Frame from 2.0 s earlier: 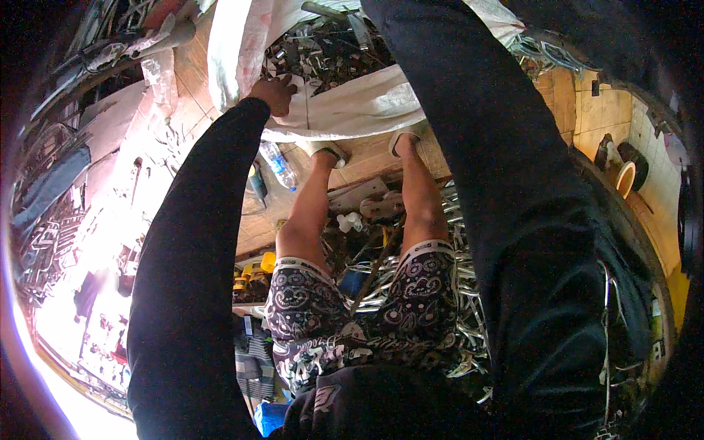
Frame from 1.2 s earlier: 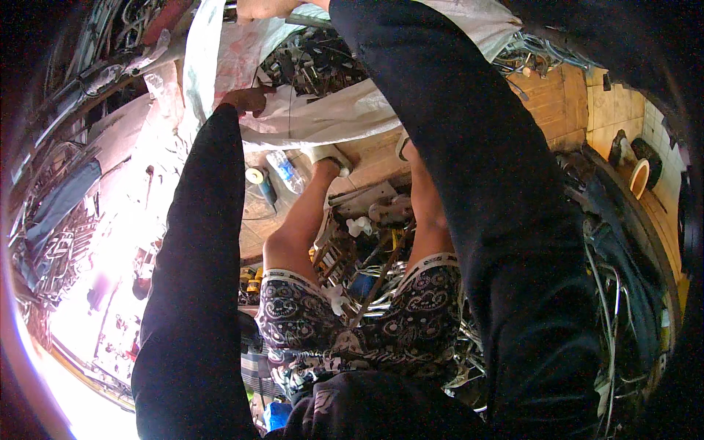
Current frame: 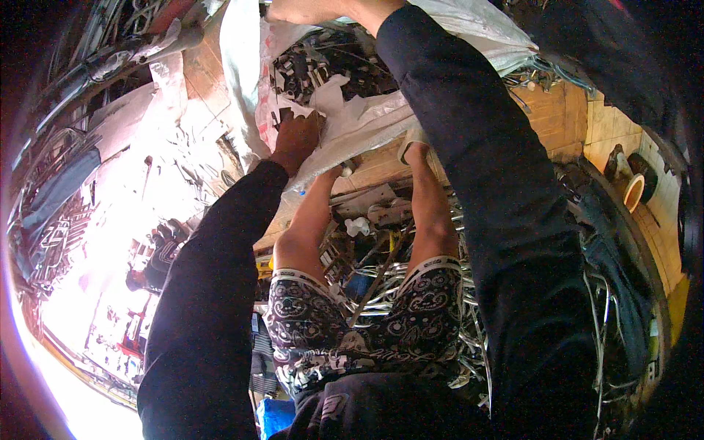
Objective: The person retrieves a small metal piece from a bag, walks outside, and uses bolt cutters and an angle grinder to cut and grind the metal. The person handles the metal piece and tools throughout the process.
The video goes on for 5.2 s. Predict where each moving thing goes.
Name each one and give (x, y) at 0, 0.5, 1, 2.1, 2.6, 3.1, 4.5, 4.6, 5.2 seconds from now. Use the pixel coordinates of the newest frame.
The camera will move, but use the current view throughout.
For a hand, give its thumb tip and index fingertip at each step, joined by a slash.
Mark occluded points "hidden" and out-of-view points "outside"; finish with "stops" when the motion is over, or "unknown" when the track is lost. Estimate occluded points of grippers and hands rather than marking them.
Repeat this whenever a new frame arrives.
white woven sack of metal parts: (347, 77) (347, 76) (322, 157) stops
U-shaped metal rod loop with square plate: hidden hidden (313, 42) hidden hidden (108, 205) (99, 202) stops
left hand: (314, 127)/(314, 123) (311, 133)/(320, 116) (314, 128)/(330, 114) unknown
right hand: (282, 3)/outside (285, 7)/(288, 0) (321, 51)/(321, 33) (402, 192)/(398, 162) (195, 187)/(224, 171) (107, 210)/(110, 200) (97, 205)/(100, 196) (105, 164)/(106, 157) (97, 208)/(99, 201)

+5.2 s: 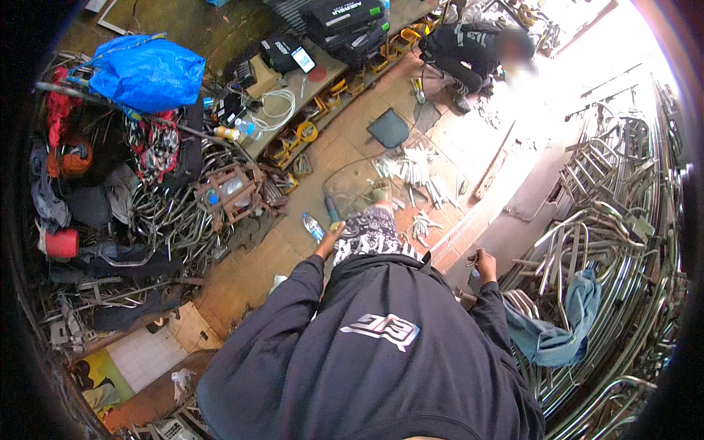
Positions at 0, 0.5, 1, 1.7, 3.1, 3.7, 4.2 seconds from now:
U-shaped metal rod loop with square plate: (473, 262) (472, 239) (514, 189) (553, 128) (550, 136) (564, 51) (565, 14)
small bent metal bracket with hole: hidden hidden hidden hidden (469, 27) (552, 14) outside
left hand: (342, 222)/(347, 230) (351, 184)/(346, 188) (362, 164)/(363, 164) (441, 98)/(442, 101) (476, 30)/(469, 28) (563, 23)/(559, 22) unknown
right hand: (479, 250)/(472, 257) (477, 231)/(471, 238) (477, 223)/(476, 227) (557, 125)/(552, 128) (555, 133)/(549, 136) (571, 49)/(563, 48) (582, 25)/(574, 17)

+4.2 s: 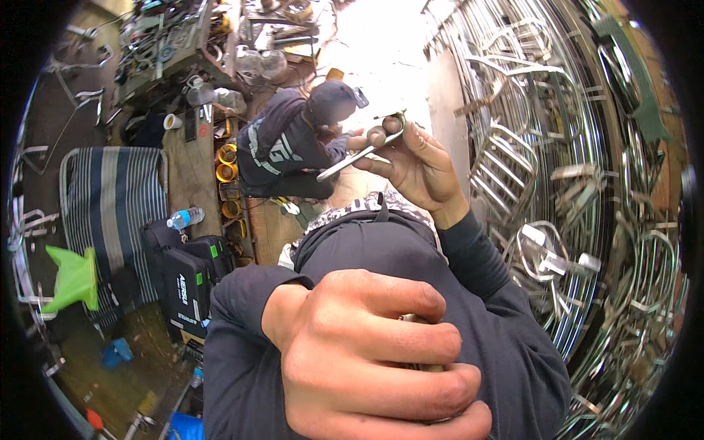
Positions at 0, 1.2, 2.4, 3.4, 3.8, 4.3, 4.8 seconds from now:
U-shaped metal rod loop with square plate: (365, 150) (439, 213) (470, 161) (443, 25) outside outside (412, 2)
small bent metal bracket with hole: (416, 341) hidden (350, 178) (346, 91) (345, 68) (322, 36) (322, 14)
left hand: (489, 428)/(477, 397) (592, 270)/(586, 264) (356, 185)/(347, 171) (356, 56)/(357, 57) (353, 65)/(356, 71) (326, 32)/(321, 36) (289, 25)/(281, 27)
right hand: (417, 121)/(391, 129) (435, 218)/(439, 222) (465, 157)/(465, 166) (436, 22)/(440, 29) outside outside outside/(410, 7)

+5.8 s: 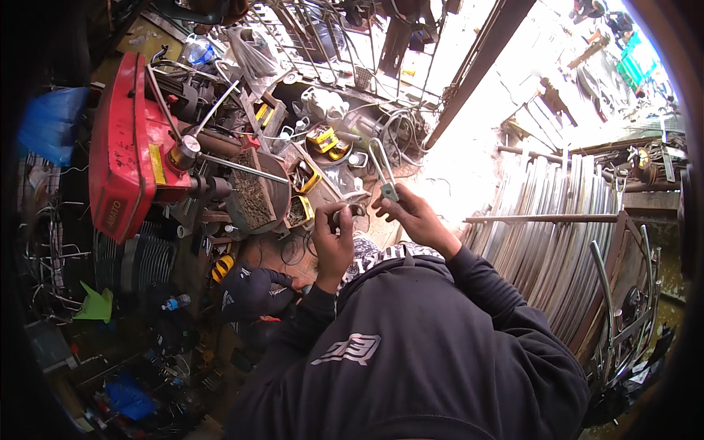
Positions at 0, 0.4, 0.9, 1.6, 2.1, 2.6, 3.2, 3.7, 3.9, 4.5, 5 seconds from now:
U-shaped metal rod loop with square plate: (383, 170) (374, 175) (426, 117) (424, 97) (396, 109) (413, 107) (423, 125) (396, 121) (390, 125) (389, 126) (378, 135)
small bent metal bracket with hole: (345, 213) (360, 196) (384, 164) (398, 160) (367, 167) (377, 176) (376, 152) (371, 166) (373, 169) (374, 172) (367, 173)
left hand: (348, 211)/(344, 208) (353, 197)/(347, 184) (396, 176)/(373, 159) (386, 163)/(380, 144) (370, 174)/(355, 168) (374, 172)/(359, 169) (377, 161)/(369, 143) (358, 149)/(368, 136) (358, 152)/(374, 139) (360, 156)/(369, 144) (357, 163)/(360, 149)
right hand: (384, 204)/(382, 202) (382, 213)/(389, 198) (399, 158)/(388, 134) (421, 127)/(407, 123) (384, 161)/(385, 131) (403, 153)/(388, 134) (392, 162)/(389, 143) (403, 160)/(400, 143) (402, 170)/(397, 148) (408, 167)/(396, 152) (402, 169)/(387, 159)

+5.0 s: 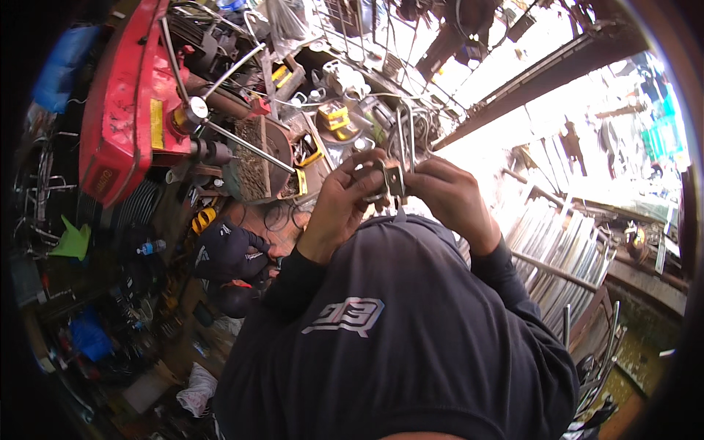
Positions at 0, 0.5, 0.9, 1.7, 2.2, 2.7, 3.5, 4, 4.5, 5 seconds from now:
U-shaped metal rod loop with square plate: (401, 152) (420, 142) (447, 146) (425, 147) (441, 198) (457, 229) (484, 228) (475, 219) (485, 207) (494, 195)
small bent metal bracket with hole: (378, 185) (381, 185) (391, 186) (410, 172) (348, 206) (355, 197) (365, 184) (339, 185) (365, 170) (394, 154)
left hand: (371, 172)/(378, 157) (372, 184)/(381, 159) (400, 191)/(403, 165) (405, 171)/(410, 171) (348, 194)/(344, 196) (326, 213)/(319, 215) (367, 183)/(363, 188) (340, 185)/(342, 189) (351, 195)/(350, 199) (365, 172)/(358, 179)
right hand: (415, 193)/(404, 181) (409, 186)/(407, 170) (439, 178)/(453, 155) (418, 165)/(425, 160) (445, 193)/(440, 199) (465, 220)/(458, 226) (487, 222)/(483, 229) (473, 215)/(472, 225) (472, 212)/(473, 223) (481, 208)/(477, 222)

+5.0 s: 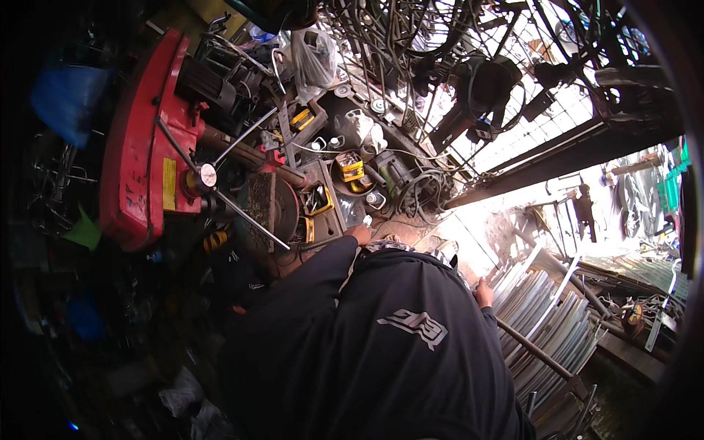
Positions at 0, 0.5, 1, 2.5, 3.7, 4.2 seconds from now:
U-shaped metal rod loop with square plate: (494, 265) (505, 254) hidden hidden (632, 180) (663, 203)
small bent metal bracket with hole: (401, 216) (434, 203) (534, 203) hidden (625, 136) (662, 178)
left hand: (371, 229)/(364, 234) (438, 208)/(430, 207) (533, 206)/(530, 204) (504, 142)/(496, 141) (627, 137)/(624, 136) (663, 179)/(662, 179)
right hand: (480, 275)/(475, 288) (503, 246)/(501, 255) (530, 229)/(526, 234) (578, 152)/(579, 158) (633, 178)/(631, 184) (663, 199)/(661, 204)

